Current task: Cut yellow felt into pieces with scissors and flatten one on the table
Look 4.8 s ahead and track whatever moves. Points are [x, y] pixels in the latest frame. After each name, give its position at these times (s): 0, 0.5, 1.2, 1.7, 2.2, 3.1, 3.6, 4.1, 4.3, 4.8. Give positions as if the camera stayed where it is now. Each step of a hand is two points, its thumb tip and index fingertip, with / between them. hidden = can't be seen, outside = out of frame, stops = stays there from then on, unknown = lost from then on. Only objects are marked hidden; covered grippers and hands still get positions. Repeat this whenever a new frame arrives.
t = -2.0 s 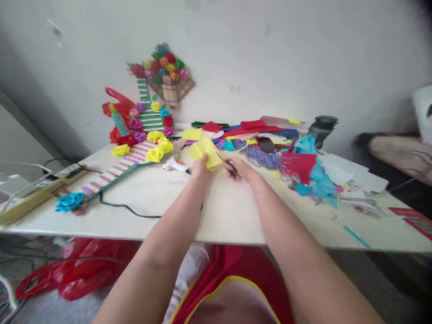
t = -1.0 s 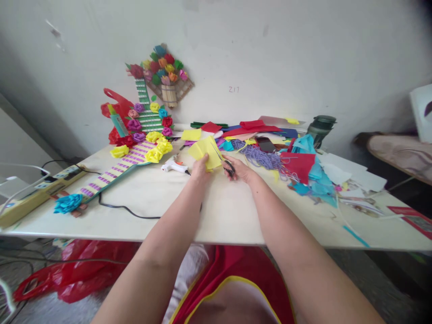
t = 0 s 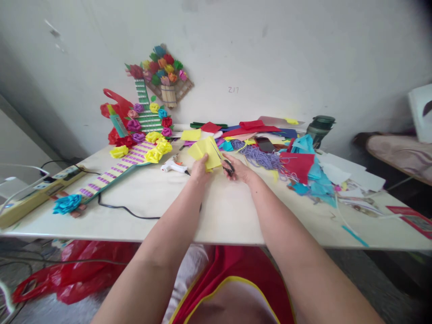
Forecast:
right hand: [221, 161]/[223, 154] [221, 161]/[222, 153] [221, 160]/[226, 152] [222, 161]/[223, 151] [223, 159]/[226, 152] [222, 159]/[225, 164] stops

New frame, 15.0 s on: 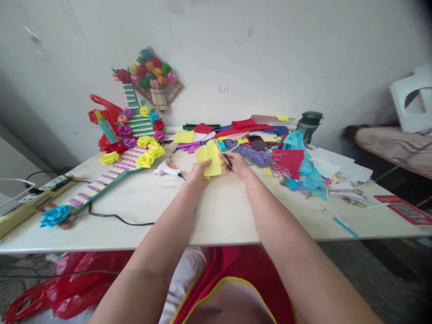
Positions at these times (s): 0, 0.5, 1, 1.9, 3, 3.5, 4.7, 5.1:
yellow felt sheet: [209, 157] [206, 156] [192, 149] [208, 157] [211, 159] stops
black-handled scissors: [225, 159] [234, 148] [232, 153] [230, 171] stops
left hand: [212, 160]/[212, 156] [204, 158]/[204, 155] [197, 154]/[192, 150] [213, 159]/[210, 156] [203, 155]/[202, 157] [204, 155]/[203, 158] [207, 156]/[206, 163] [205, 156]/[205, 158]
right hand: [218, 157]/[223, 162] [230, 146]/[232, 154] [229, 157]/[233, 155] [216, 151]/[220, 159] [220, 156]/[228, 159] [224, 152]/[224, 156] [224, 152]/[226, 154] [221, 151]/[223, 155]

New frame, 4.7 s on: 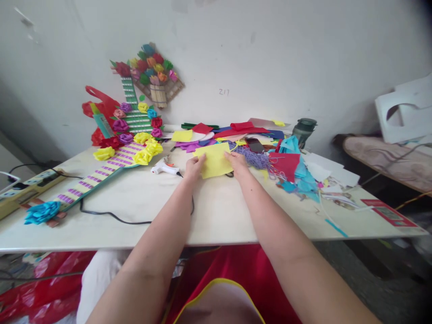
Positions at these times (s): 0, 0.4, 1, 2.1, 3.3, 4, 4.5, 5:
yellow felt sheet: [213, 160] [211, 159] [203, 156] [201, 153] [207, 151] [206, 151] [208, 153] [205, 155]
black-handled scissors: [230, 174] [230, 174] [230, 174] [232, 159] [237, 148] [239, 146] [238, 148] [235, 151]
left hand: [207, 156]/[205, 162] [205, 156]/[205, 158] [200, 154]/[199, 154] [195, 153]/[194, 151] [201, 153]/[202, 152] [199, 154]/[200, 151] stops
right hand: [224, 152]/[225, 155] [220, 152]/[222, 155] [230, 164]/[228, 162] [233, 164]/[232, 159] [226, 148]/[231, 146] [227, 146]/[231, 145] [227, 148]/[231, 146] [225, 151]/[227, 149]

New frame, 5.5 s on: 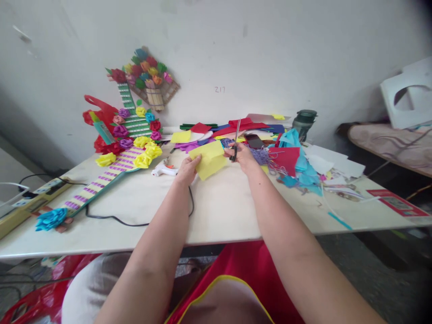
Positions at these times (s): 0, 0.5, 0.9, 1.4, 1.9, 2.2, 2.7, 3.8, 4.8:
yellow felt sheet: [209, 159] [210, 160] [211, 160] [204, 156] [205, 154] [205, 154] [210, 154] [213, 168] [217, 166]
black-handled scissors: [236, 146] [241, 145] [228, 148] [231, 151] [225, 166] [227, 170] stops
left hand: [203, 156]/[204, 155] [203, 157]/[204, 155] [203, 156]/[206, 156] [202, 156]/[200, 154] [201, 156]/[200, 153] [201, 156]/[201, 153] [187, 146]/[200, 150] [208, 164]/[210, 162] [208, 161]/[208, 165]
right hand: [225, 147]/[230, 146] [229, 146]/[235, 145] [220, 153]/[225, 147] [223, 152]/[229, 151] [226, 170]/[230, 167] [230, 155]/[228, 141] [223, 155]/[221, 157] [219, 160]/[224, 162] [223, 150]/[223, 156]

